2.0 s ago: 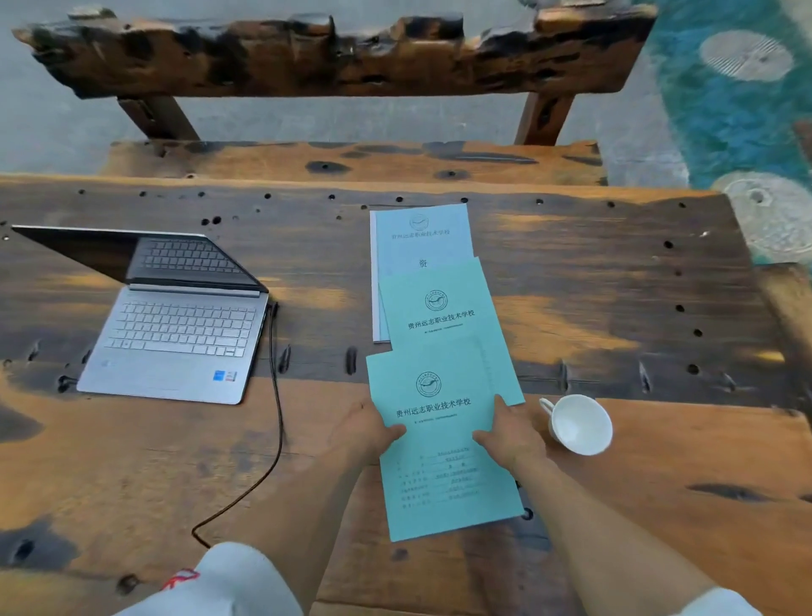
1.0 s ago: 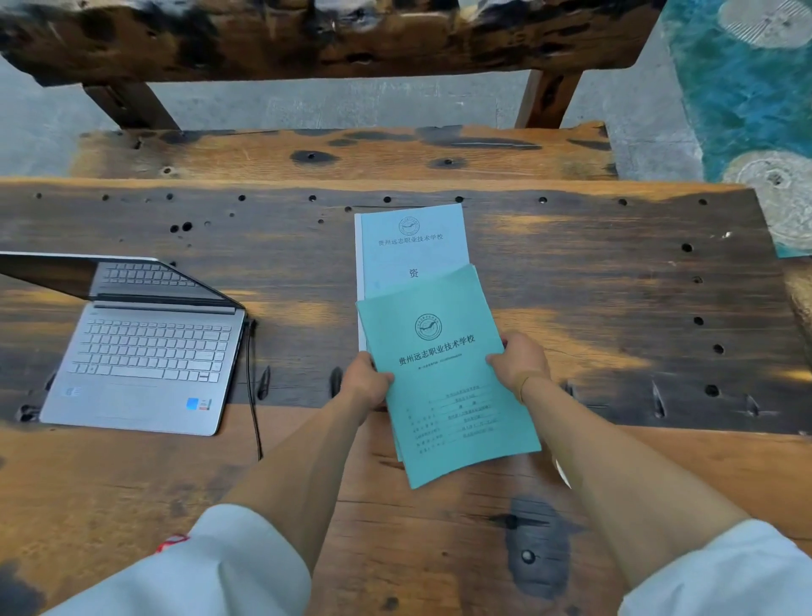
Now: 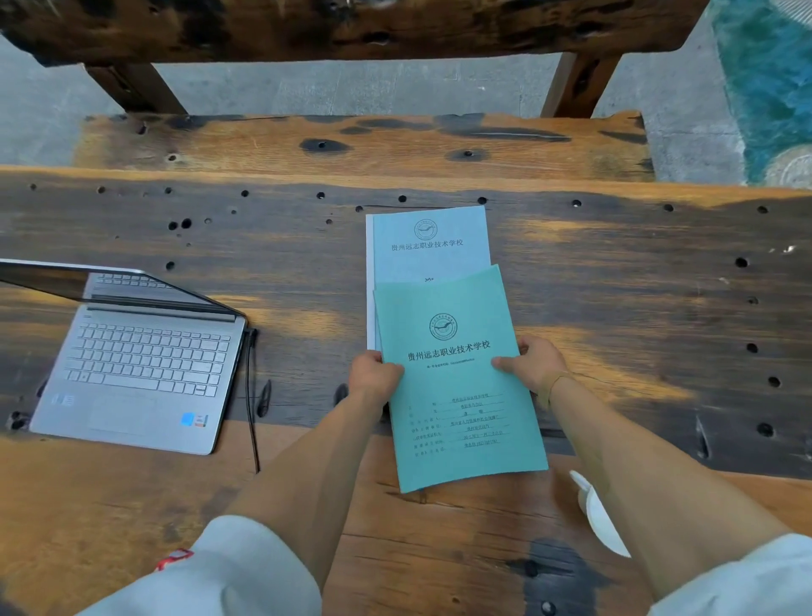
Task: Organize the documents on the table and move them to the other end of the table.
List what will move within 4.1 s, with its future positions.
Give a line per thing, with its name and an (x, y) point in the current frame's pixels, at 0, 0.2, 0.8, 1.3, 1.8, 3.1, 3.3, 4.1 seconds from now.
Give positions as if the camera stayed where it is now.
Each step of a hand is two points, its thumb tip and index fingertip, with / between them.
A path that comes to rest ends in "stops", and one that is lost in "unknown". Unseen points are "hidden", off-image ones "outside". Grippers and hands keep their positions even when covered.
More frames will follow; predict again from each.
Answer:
green booklet: (457, 377) (445, 346) (431, 308) (427, 345) (389, 457) outside outside (336, 608)
light blue booklet: (429, 264) (429, 264) (423, 214) (412, 261) (396, 334) hidden hidden hidden
left hand: (392, 366)/(392, 360) (381, 333)/(378, 323) (382, 295)/(369, 288) (384, 334)/(376, 326) (323, 469)/(328, 425) outside outside outside/(266, 569)
right hand: (492, 357)/(500, 350) (479, 331)/(489, 323) (460, 289)/(497, 288) (452, 333)/(468, 331) (437, 474)/(453, 443) outside outside outside

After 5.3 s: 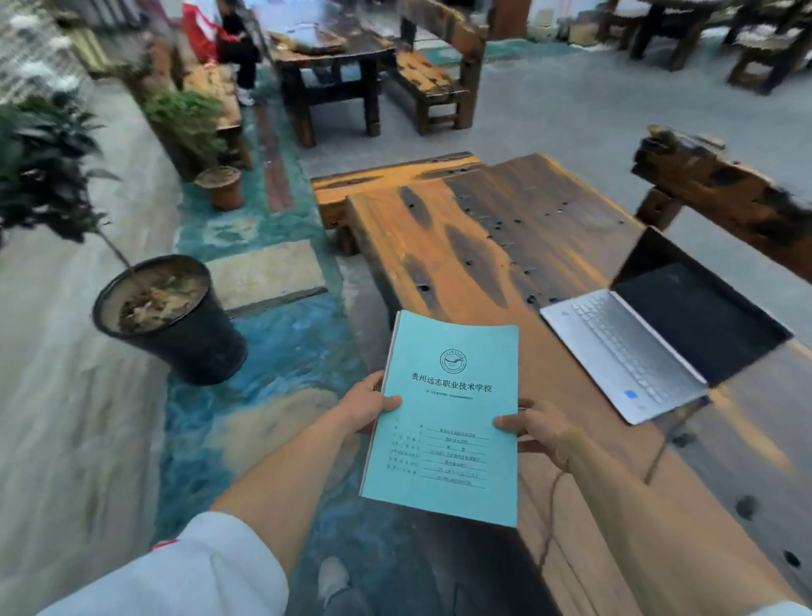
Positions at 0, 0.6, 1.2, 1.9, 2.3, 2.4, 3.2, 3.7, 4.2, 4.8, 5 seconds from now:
green booklet: (447, 418) (262, 374) (250, 313) (281, 216) (286, 186) (285, 177) (350, 163) (395, 167) (402, 181) (404, 191) (405, 192)
left hand: (398, 401)/(394, 378) (220, 378)/(215, 362) (211, 321)/(208, 310) (251, 219)/(247, 219) (262, 191)/(263, 191) (264, 183)/(267, 183) (346, 168)/(350, 168) (391, 169)/(397, 171) (399, 185)/(398, 182) (397, 191)/(397, 189) (397, 191)/(397, 190)
right hand: (496, 424)/(494, 409) (310, 365)/(308, 357) (290, 306)/(289, 300) (313, 212)/(312, 211) (315, 188)/(317, 186) (317, 183)/(319, 182) (378, 185)/(382, 186) (420, 189)/(421, 191) (416, 206)/(417, 202) (418, 216)/(420, 219) (419, 215)/(420, 218)

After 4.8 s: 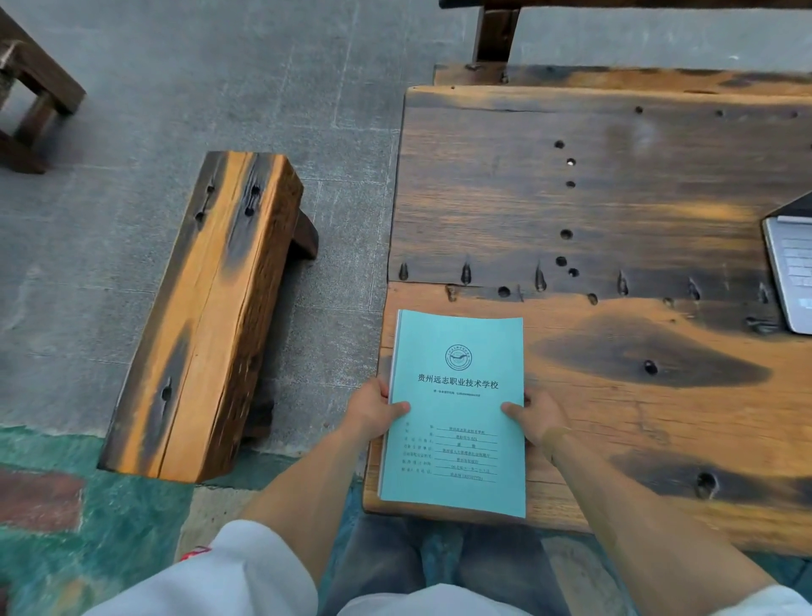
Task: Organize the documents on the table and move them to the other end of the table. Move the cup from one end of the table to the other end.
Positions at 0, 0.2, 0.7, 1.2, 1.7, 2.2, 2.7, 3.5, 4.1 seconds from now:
green booklet: (455, 410) (457, 409) (454, 409) (454, 411) (478, 413) (478, 413) hidden hidden hidden
left hand: (406, 406)/(393, 399) (405, 406)/(394, 401) (402, 406)/(389, 404) (405, 398)/(387, 385) (500, 366)/(486, 308) outside outside outside outside
right hand: (505, 404)/(502, 399) (505, 401)/(503, 399) (501, 400)/(502, 399) (495, 400)/(508, 398) (592, 408)/(638, 371) outside outside outside outside

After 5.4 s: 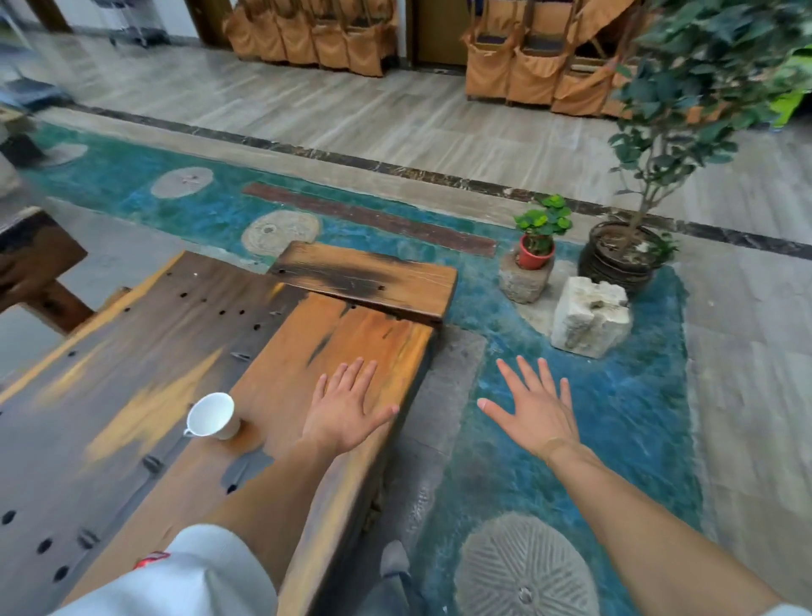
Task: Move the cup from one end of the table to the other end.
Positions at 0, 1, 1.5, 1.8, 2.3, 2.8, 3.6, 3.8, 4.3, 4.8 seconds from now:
white cup: (213, 417) (213, 417) (213, 417) (215, 418) (204, 411) (232, 360) (348, 287) (366, 293) (396, 323) (404, 328)
left hand: (393, 400)/(372, 357) (206, 440)/(145, 432) (196, 461)/(166, 436) (187, 443)/(188, 430) (180, 433)/(182, 433) (210, 382)/(209, 383) (338, 307)/(335, 310) (359, 312)/(355, 316) (393, 341)/(390, 346) (400, 347)/(395, 352)
right hand: (483, 398)/(501, 358) (254, 388)/(234, 356) (239, 417)/(214, 388) (232, 428)/(208, 401) (227, 421)/(202, 399) (261, 371)/(238, 348) (375, 289)/(345, 282) (395, 292)/(362, 287) (417, 320)/(390, 315) (423, 326)/(394, 319)

